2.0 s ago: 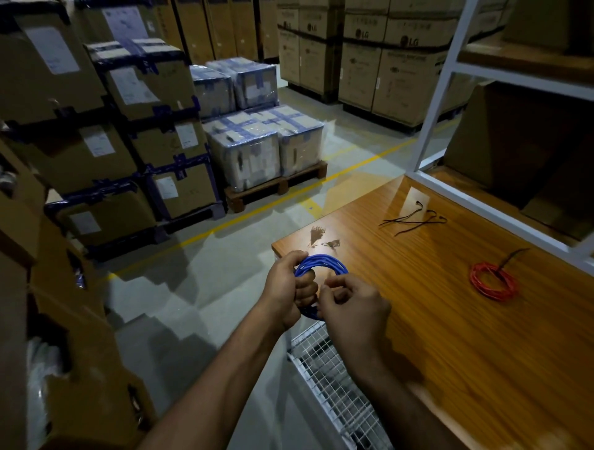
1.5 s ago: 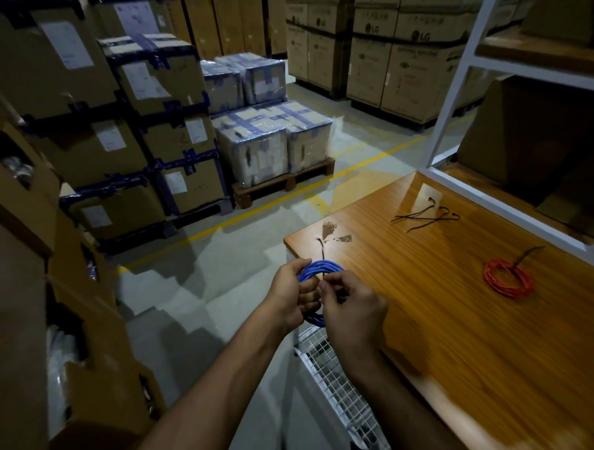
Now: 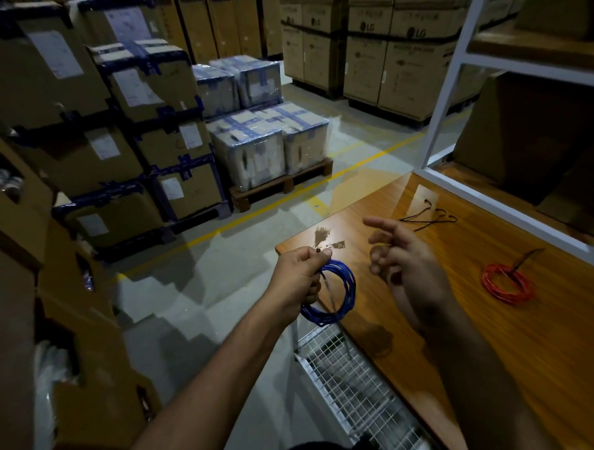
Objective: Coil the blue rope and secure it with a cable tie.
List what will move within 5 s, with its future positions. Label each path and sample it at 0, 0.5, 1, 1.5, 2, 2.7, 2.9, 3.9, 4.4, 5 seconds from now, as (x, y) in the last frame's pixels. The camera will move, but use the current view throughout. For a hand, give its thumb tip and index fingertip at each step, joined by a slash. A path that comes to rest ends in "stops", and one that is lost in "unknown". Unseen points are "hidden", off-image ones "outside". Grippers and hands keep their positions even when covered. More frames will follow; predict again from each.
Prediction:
blue rope coil: (328, 291) (335, 294) (333, 280) (341, 273) (347, 281) (344, 279) (345, 281) (348, 286) (342, 288) (330, 291)
black cable tie: (325, 278) (332, 277) (320, 264) (328, 269) (349, 267) (338, 261) (337, 261) (338, 262) (327, 246) (315, 229)
left hand: (329, 253)/(318, 265) (332, 254)/(338, 267) (314, 246)/(319, 255) (324, 246)/(331, 251) (327, 247)/(335, 253) (329, 243)/(338, 247) (329, 242)/(337, 250) (334, 247)/(344, 253) (326, 248)/(338, 252) (304, 251)/(304, 263)
right hand: (377, 257)/(362, 224) (321, 244)/(327, 254) (341, 244)/(327, 234) (341, 298)/(334, 284) (361, 234)/(356, 229) (347, 239)/(349, 238) (344, 240)/(346, 241) (333, 236)/(339, 246) (319, 232)/(324, 251) (309, 212)/(322, 222)

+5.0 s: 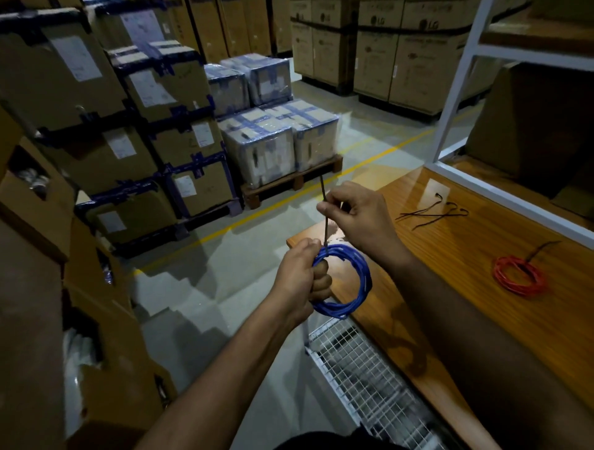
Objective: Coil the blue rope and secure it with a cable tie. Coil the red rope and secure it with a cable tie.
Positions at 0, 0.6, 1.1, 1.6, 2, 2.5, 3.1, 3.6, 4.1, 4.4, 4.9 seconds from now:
blue rope coil: (341, 280) (380, 317) (466, 336) (482, 324) stops
black cable tie: (326, 221) (390, 246) (475, 282) (501, 283) (494, 291) stops
left hand: (316, 242)/(316, 253) (371, 269)/(366, 286) (462, 291)/(471, 308) (463, 309)/(460, 306) (465, 306)/(465, 303) outside outside outside outside outside outside
right hand: (320, 204)/(332, 213) (385, 240)/(394, 259) (485, 321)/(474, 295) (494, 322)/(502, 315) (539, 355)/(532, 337) outside outside outside outside outside outside

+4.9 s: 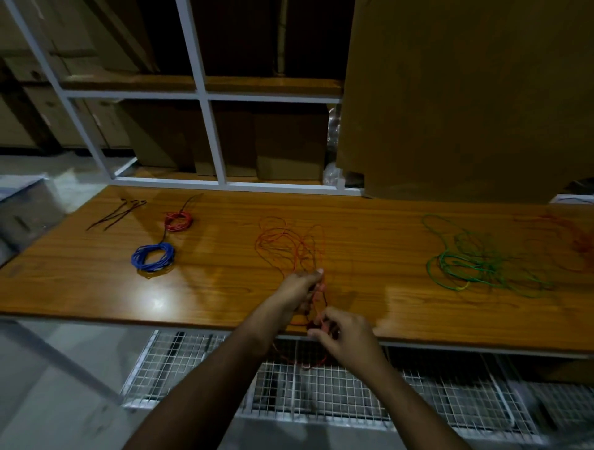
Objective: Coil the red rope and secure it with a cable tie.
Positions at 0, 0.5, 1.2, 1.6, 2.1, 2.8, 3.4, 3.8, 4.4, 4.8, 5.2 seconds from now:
long red rope: (292, 260) (296, 270) (304, 291) (299, 313) (321, 208) (296, 208) (290, 191) (281, 181) (301, 206) (307, 212) (274, 177)
left hand: (323, 272)/(325, 283) (320, 325)/(327, 324) (311, 232)/(315, 231) (313, 245)/(324, 248) (268, 196)/(293, 192) (278, 197)/(295, 211) (259, 163)/(266, 177) (258, 159)/(269, 173) (278, 171)/(290, 188) (286, 177)/(291, 198) (243, 150)/(250, 164)
right hand: (309, 332)/(319, 329) (348, 259)/(342, 255) (365, 275)/(358, 275) (379, 242)/(374, 239) (344, 274)/(333, 266) (310, 225)/(295, 218) (340, 235)/(328, 239) (291, 257)/(292, 270) (295, 170)/(296, 168) (305, 171)/(326, 208) (332, 262)/(323, 254)

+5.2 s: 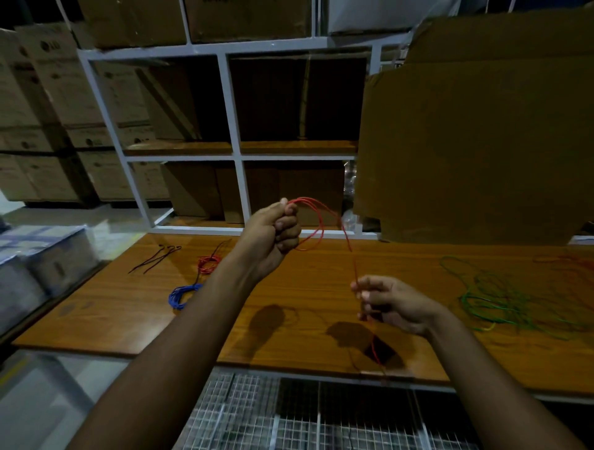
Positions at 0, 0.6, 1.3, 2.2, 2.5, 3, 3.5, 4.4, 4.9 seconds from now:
long red rope: (306, 223) (318, 238) (310, 233) (320, 248) (318, 248) (305, 225) (290, 217) (320, 250) (291, 224)
left hand: (283, 202)/(291, 213) (302, 215)/(315, 225) (284, 206)/(292, 221) (303, 219)/(317, 232) (297, 217)/(305, 236) (283, 202)/(289, 216) (263, 198)/(266, 210) (295, 220)/(306, 239) (263, 199)/(271, 211)
right hand: (359, 297)/(350, 290) (332, 233)/(318, 220) (350, 236)/(357, 257) (323, 211)/(338, 211) (323, 211)/(340, 236) (340, 268)/(338, 275) (334, 314)/(320, 307) (318, 204)/(332, 217) (327, 305)/(324, 308)

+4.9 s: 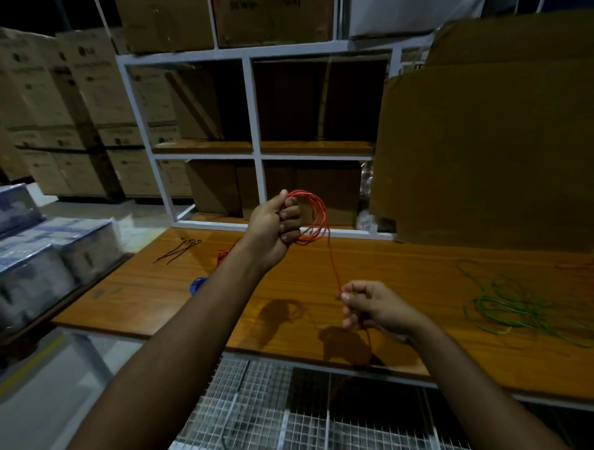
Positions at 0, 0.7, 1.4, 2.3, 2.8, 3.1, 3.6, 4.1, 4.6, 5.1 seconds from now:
long red rope: (308, 218) (330, 250) (309, 219) (330, 239) (311, 221) (316, 238) (323, 253) (277, 236) (261, 231) (284, 259)
left hand: (283, 194)/(290, 205) (313, 222)/(320, 238) (286, 198)/(292, 209) (307, 212)/(312, 226) (289, 200)/(298, 211) (305, 213)/(314, 227) (305, 227)/(316, 240) (257, 212)/(259, 228) (239, 207)/(243, 222) (272, 229)/(282, 241)
right hand: (341, 296)/(337, 300) (338, 217)/(340, 219) (332, 287)/(331, 290) (335, 212)/(339, 237) (319, 284)/(321, 296) (320, 247)/(322, 236) (318, 214)/(318, 209) (323, 275)/(313, 268) (302, 323)/(294, 332) (281, 241)/(295, 242)

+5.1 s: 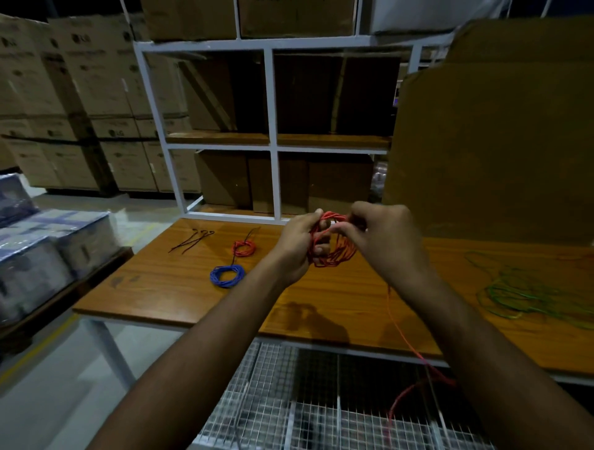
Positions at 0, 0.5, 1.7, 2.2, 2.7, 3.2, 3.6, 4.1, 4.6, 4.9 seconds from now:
long red rope: (333, 239) (358, 231) (343, 211) (360, 230) (370, 237) (348, 219) (345, 215) (350, 221) (350, 216) (341, 225)
left hand: (318, 212)/(327, 223) (340, 206)/(353, 223) (321, 190)/(330, 201) (344, 208)/(354, 222) (350, 213)/(364, 227) (328, 194)/(332, 208) (321, 196)/(330, 207) (323, 203)/(335, 214) (322, 200)/(337, 210) (317, 208)/(329, 217)
right hand: (335, 221)/(346, 222) (367, 204)/(372, 201) (377, 263)/(380, 265) (364, 235)/(377, 226) (370, 199)/(368, 200) (372, 227)/(361, 225) (352, 251)/(346, 245) (344, 254)/(355, 248) (343, 242)/(356, 263) (339, 274)/(340, 275)

